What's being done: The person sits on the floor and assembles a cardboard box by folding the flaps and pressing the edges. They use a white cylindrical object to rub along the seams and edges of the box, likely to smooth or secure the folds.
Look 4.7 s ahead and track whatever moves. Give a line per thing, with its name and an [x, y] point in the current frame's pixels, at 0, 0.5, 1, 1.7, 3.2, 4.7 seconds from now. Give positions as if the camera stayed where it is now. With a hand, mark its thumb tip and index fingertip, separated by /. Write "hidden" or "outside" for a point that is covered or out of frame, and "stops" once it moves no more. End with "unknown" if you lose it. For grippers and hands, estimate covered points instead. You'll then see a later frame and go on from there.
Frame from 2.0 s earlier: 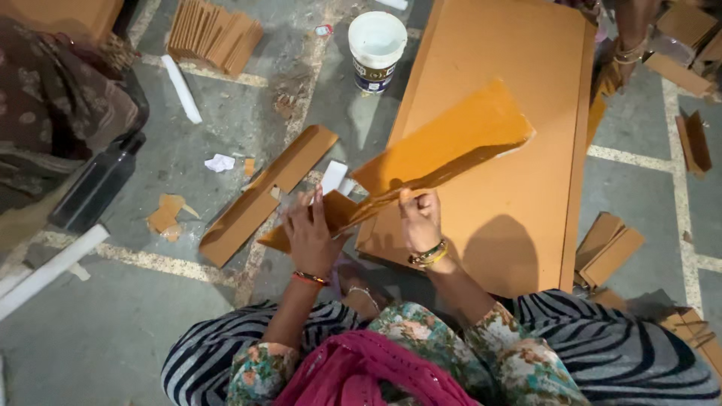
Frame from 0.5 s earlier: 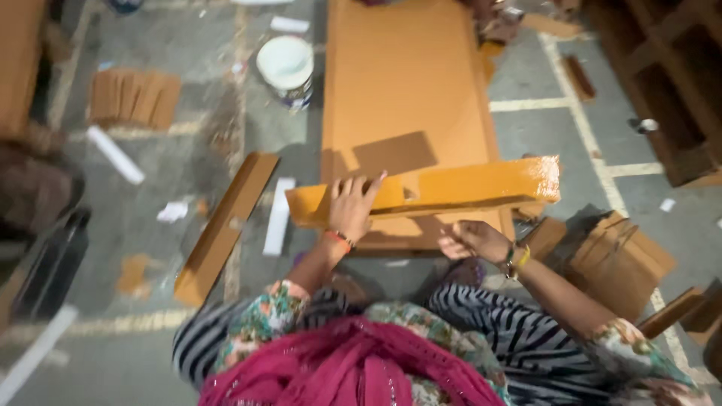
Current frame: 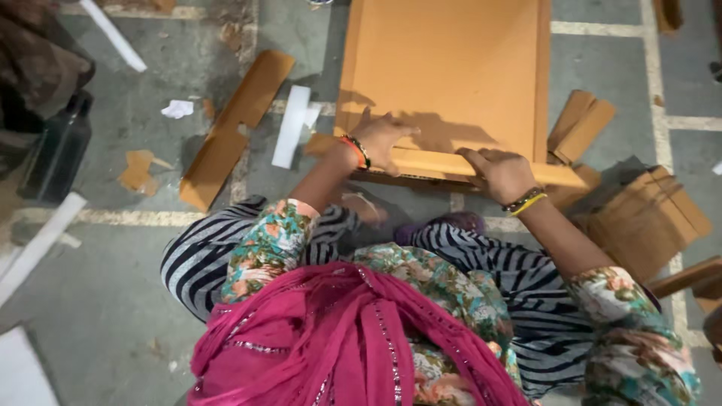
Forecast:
long folded cardboard edge strip: [442, 166] [448, 184] [447, 185] [431, 175] [452, 198] [437, 178]
left hand: [391, 170]/[415, 132] [398, 191]/[402, 172] [395, 179]/[399, 174] [387, 167]/[397, 157] [424, 206]/[437, 168] [330, 177]/[321, 179]
right hand: [473, 179]/[466, 153] [462, 200]/[455, 171] [459, 194]/[452, 174] [443, 185]/[446, 158] [475, 217]/[464, 175] [582, 178]/[543, 166]

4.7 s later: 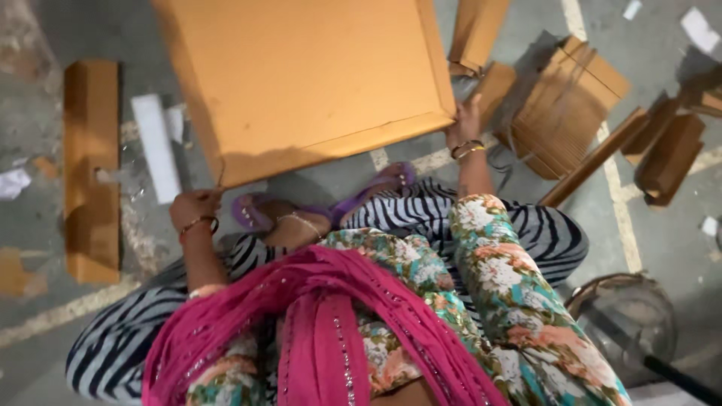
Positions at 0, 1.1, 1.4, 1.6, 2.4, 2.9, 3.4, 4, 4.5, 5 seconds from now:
long folded cardboard edge strip: [336, 147] [337, 144] [344, 144] [341, 147] [344, 145] [358, 150] [335, 130] [331, 134] stops
left hand: [221, 191]/[214, 195] [258, 173]/[245, 153] [320, 167]/[300, 112] [326, 163]/[304, 110] [329, 162]/[314, 147] [265, 405]/[260, 403] [95, 234]/[84, 221] [220, 167]/[209, 166] [216, 164]/[210, 162] [225, 162]/[213, 159]
right hand: [479, 94]/[440, 92] [381, 108]/[392, 74] [337, 155]/[326, 100] [337, 160]/[329, 105] [340, 150]/[333, 105] [353, 152]/[342, 117] [414, 45]/[422, 39] [429, 88]/[439, 86] [424, 88]/[430, 89] [425, 85]/[434, 81]

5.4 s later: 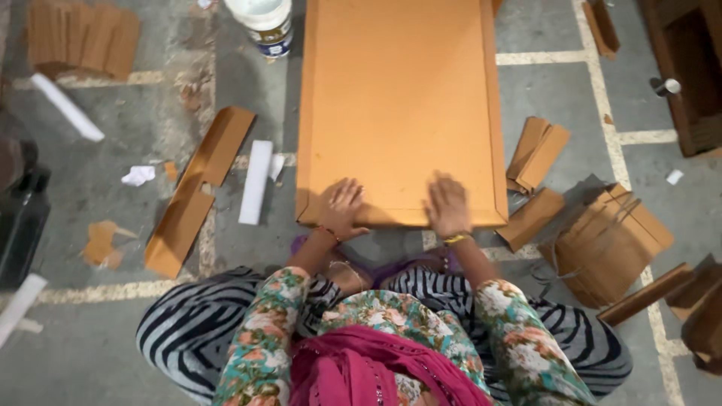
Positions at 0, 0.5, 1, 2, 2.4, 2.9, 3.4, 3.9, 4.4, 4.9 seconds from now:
long folded cardboard edge strip: [402, 217] [404, 224] [407, 218] [374, 221] [380, 219] [394, 201] [390, 208] [390, 199] [391, 209] [396, 215]
left hand: [368, 232]/[361, 189] [391, 238]/[391, 187] [390, 230]/[397, 188] [323, 228]/[341, 194] [333, 231]/[346, 192] [365, 213]/[367, 172] [384, 206]/[387, 177] [383, 204]/[388, 170] [334, 219]/[351, 193] [334, 229]/[359, 197]
right hand: [426, 202]/[433, 179] [400, 209]/[404, 182] [400, 200]/[402, 174] [402, 238]/[407, 190] [404, 231]/[408, 186] [408, 217]/[410, 173] [400, 204]/[394, 177] [397, 199]/[403, 172] [504, 189]/[496, 182] [512, 195]/[521, 199]

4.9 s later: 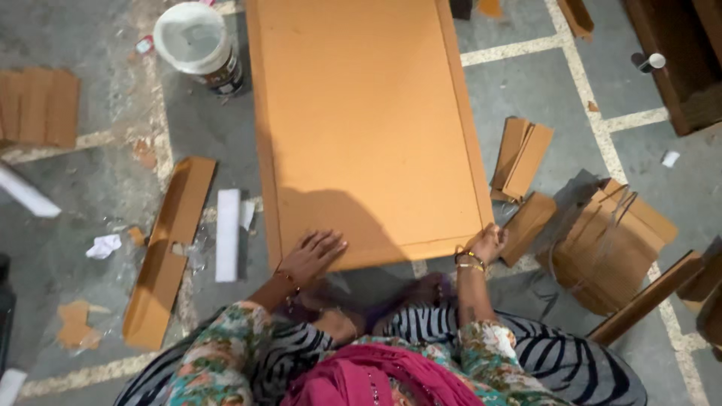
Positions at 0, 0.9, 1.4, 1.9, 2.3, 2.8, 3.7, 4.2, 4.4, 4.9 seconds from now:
long folded cardboard edge strip: [386, 255] [382, 253] [379, 250] [379, 243] [368, 235] [372, 238] [376, 232] [379, 235] [375, 225] [365, 250]
left hand: [323, 279]/[344, 243] [352, 249]/[354, 230] [347, 245]/[354, 224] [341, 243]/[353, 228] [300, 241]/[314, 227] [302, 249]/[317, 232] [364, 226]/[367, 205] [368, 230]/[370, 209] [363, 221]/[365, 203] [302, 261]/[313, 241]
right hand: [500, 219]/[511, 221] [409, 263]/[384, 233] [420, 247]/[407, 229] [432, 252]/[417, 231] [453, 231]/[443, 214] [452, 233]/[442, 216] [385, 231]/[372, 205] [387, 240]/[374, 210] [389, 238]/[374, 207] [437, 247]/[423, 235]

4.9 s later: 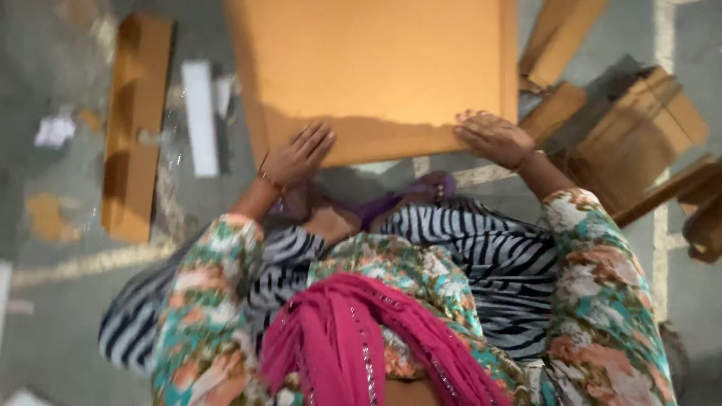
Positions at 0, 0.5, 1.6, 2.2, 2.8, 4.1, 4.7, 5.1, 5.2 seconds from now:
long folded cardboard edge strip: [389, 145] [389, 148] [413, 116] [402, 134] [406, 138] [404, 132] [403, 134] [399, 144] [401, 144]
left hand: [318, 156]/[331, 133] [324, 163]/[334, 129] [401, 116]/[409, 91] [315, 128]/[313, 146] [318, 138]/[309, 140] [368, 125]/[366, 126] [306, 121]/[306, 139] [300, 135]/[299, 140] [300, 136]/[299, 141]
right hand: [471, 143]/[458, 130] [475, 145]/[460, 126] [423, 131]/[417, 98] [504, 109]/[495, 115] [512, 119]/[502, 119] [426, 123]/[419, 122] [506, 112]/[496, 116] [507, 114]/[479, 130] [509, 114]/[481, 124]

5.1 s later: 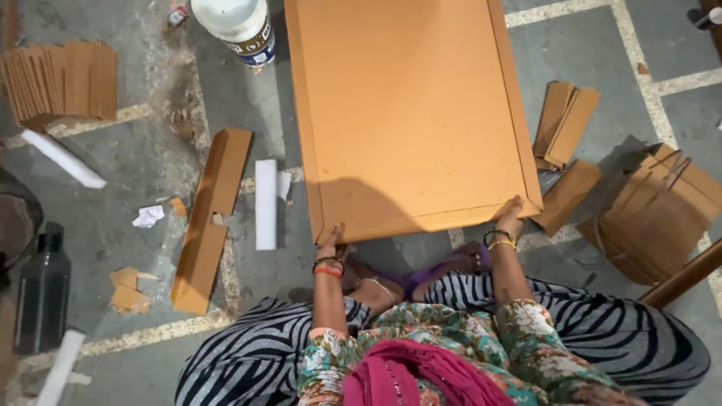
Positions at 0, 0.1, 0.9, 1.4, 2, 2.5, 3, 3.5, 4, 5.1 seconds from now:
long folded cardboard edge strip: [429, 222] [431, 222] [427, 211] [431, 205] [430, 205] [433, 209] [430, 208] [436, 207] [437, 209] [433, 217]
left hand: [340, 221]/[337, 225] [339, 222]/[338, 225] [388, 207]/[391, 208] [390, 205]/[389, 205] [345, 216]/[340, 226] [341, 219]/[333, 223] [379, 202]/[381, 220] [419, 202]/[418, 203] [419, 202]/[420, 203] [361, 219]/[359, 224]
right hand: [524, 189]/[502, 204] [526, 189]/[502, 198] [448, 195]/[434, 200] [452, 192]/[442, 192] [517, 171]/[503, 173] [529, 180]/[526, 187] [477, 192]/[465, 211] [460, 194]/[445, 206] [460, 194]/[446, 210] [522, 193]/[503, 192]

